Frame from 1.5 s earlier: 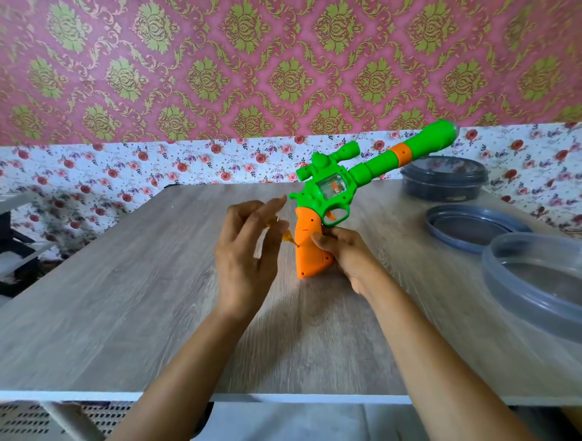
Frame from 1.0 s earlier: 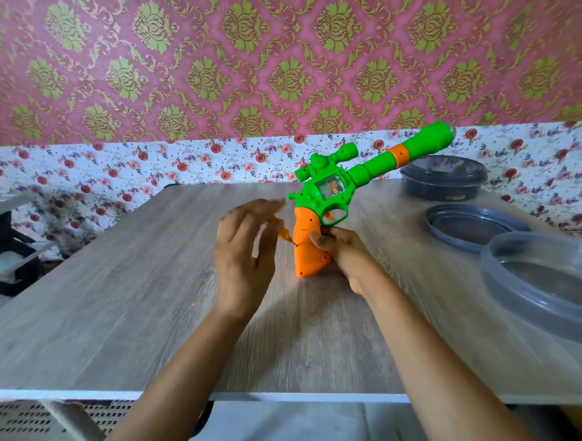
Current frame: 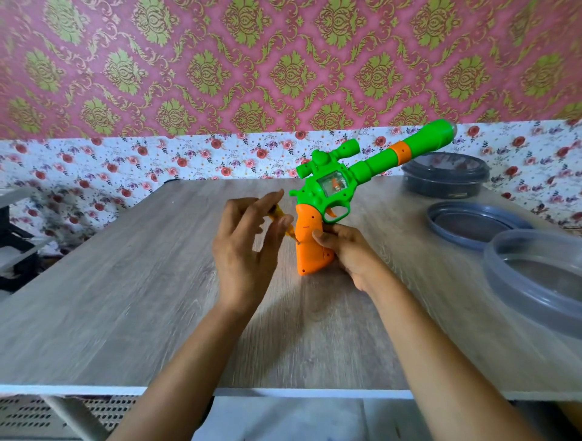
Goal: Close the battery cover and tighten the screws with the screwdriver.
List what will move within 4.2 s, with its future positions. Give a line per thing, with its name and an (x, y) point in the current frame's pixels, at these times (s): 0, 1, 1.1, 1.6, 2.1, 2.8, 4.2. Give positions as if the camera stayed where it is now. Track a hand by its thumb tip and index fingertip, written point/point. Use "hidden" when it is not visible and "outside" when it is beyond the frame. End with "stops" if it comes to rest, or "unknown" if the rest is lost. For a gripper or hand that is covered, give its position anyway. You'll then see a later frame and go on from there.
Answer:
left hand: (281, 209)/(275, 189) (275, 210)/(273, 191) (269, 210)/(266, 181) (262, 213)/(268, 180) (261, 213)/(275, 182) (279, 211)/(280, 188) (281, 212)/(281, 196)

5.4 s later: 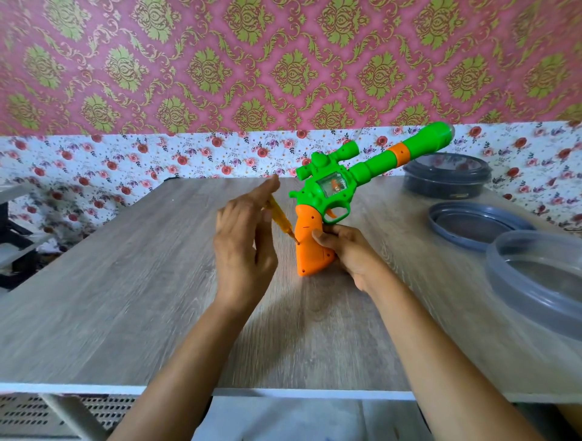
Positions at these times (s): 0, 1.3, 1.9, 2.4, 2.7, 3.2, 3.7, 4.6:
green and orange toy gun: (337, 184) (336, 184) (336, 184) (336, 184) (336, 184) (335, 185) (334, 190) (230, 202)
small yellow screwdriver: (281, 218) (284, 222) (280, 223) (281, 223) (279, 217) (287, 217) (231, 192) (182, 215)
left hand: (264, 209)/(274, 179) (273, 208)/(276, 188) (267, 210)/(269, 177) (269, 207)/(267, 175) (286, 209)/(283, 186) (290, 217)/(291, 182) (233, 210)/(228, 215) (210, 214)/(188, 219)
right hand: (310, 234)/(307, 227) (309, 234)/(306, 227) (309, 234)/(304, 227) (310, 235)/(305, 228) (309, 234)/(305, 228) (307, 233)/(304, 229) (306, 238)/(304, 234) (212, 246)/(208, 239)

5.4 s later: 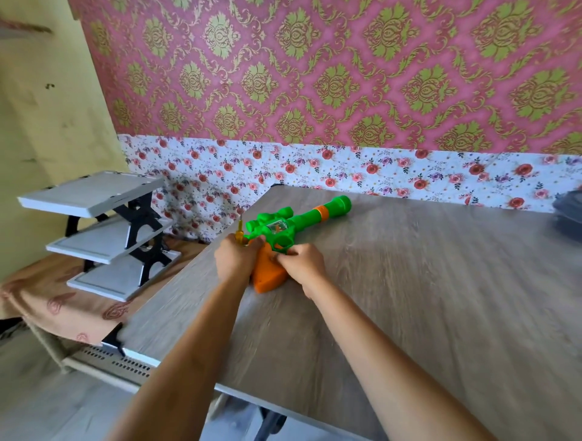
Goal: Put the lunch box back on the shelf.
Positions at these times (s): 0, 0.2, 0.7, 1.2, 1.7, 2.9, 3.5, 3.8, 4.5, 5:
small yellow screwdriver: (240, 234) (242, 220) (530, 252) outside (577, 222) (530, 273) (537, 278) (522, 278) (515, 269) (510, 263)
translucent round lunch box base: outside outside outside outside outside (548, 344) (545, 349) (543, 347) (534, 337) (537, 338)
round grey lunch box lid: outside outside outside outside (536, 229) (564, 298) (562, 300) (559, 298) (547, 289) (550, 290)
left hand: (261, 235)/(245, 243) (254, 223)/(243, 235) (530, 271)/(536, 276) outside outside/(566, 226) (576, 285)/(536, 284) (559, 288)/(547, 304) (555, 286)/(539, 295) (546, 263)/(522, 282) (541, 264)/(526, 283)
right hand: (271, 251)/(280, 253) (307, 256)/(314, 250) outside outside outside outside outside outside outside outside

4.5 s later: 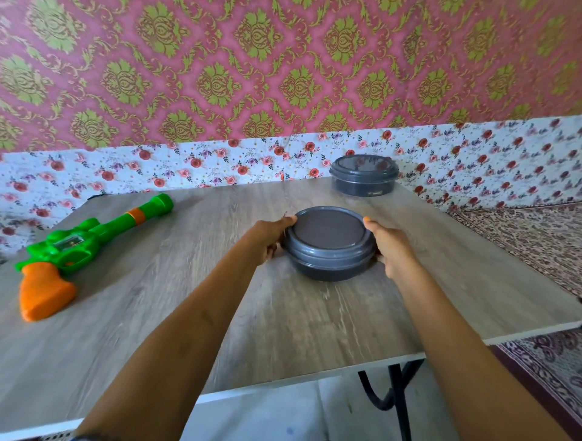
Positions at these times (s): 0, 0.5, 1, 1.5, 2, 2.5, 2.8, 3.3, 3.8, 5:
small yellow screwdriver: (277, 223) (278, 220) (234, 211) (216, 187) (206, 160) (247, 156) (265, 159) (247, 153) (137, 145) outside
translucent round lunch box base: (330, 268) (329, 268) (285, 251) (259, 215) (256, 181) (291, 178) (306, 181) (293, 176) (192, 171) outside
round grey lunch box lid: (329, 231) (328, 231) (281, 214) (254, 180) (251, 130) (292, 131) (310, 138) (295, 130) (184, 114) outside
closed dark grey round lunch box: (364, 175) (364, 175) (364, 175) (364, 175) (364, 175) (364, 175) (364, 172) (359, 174) (281, 154) (68, 158)
left hand: (294, 213)/(288, 231) (293, 215)/(292, 231) (259, 207)/(253, 216) (236, 182)/(234, 191) (229, 149)/(227, 165) (269, 150)/(262, 162) (285, 154)/(277, 165) (270, 147)/(259, 160) (164, 140)/(158, 151) outside
right hand: (361, 216)/(364, 228) (365, 218)/(365, 236) (317, 199)/(314, 207) (302, 183)/(301, 193) (327, 166)/(321, 165) (365, 171)/(364, 182) (375, 164)/(380, 172) (370, 158)/(377, 177) (287, 141)/(291, 153) (64, 144)/(64, 152)

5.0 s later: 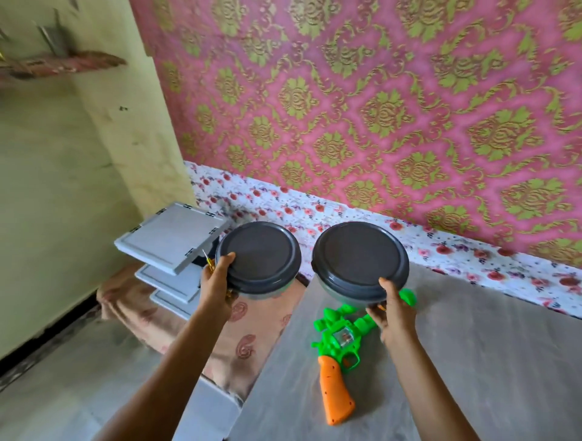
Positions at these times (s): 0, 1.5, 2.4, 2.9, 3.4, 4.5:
small yellow screwdriver: (210, 263) (65, 216) (112, 264) (134, 287) hidden (119, 218)
translucent round lunch box base: (261, 289) (100, 236) (85, 296) (152, 297) hidden (123, 255)
round grey lunch box lid: (259, 254) (104, 213) (105, 272) (159, 286) (171, 287) (125, 253)
closed dark grey round lunch box: (360, 262) (174, 226) stops
left hand: (235, 254)/(231, 259) (81, 212)/(84, 216) (79, 262)/(85, 262) (141, 274)/(145, 272) unknown
right hand: (379, 279)/(381, 294) (180, 230)/(180, 235) (102, 281)/(114, 281) (163, 288)/(170, 289) (181, 282)/(192, 280) (136, 228)/(157, 221)

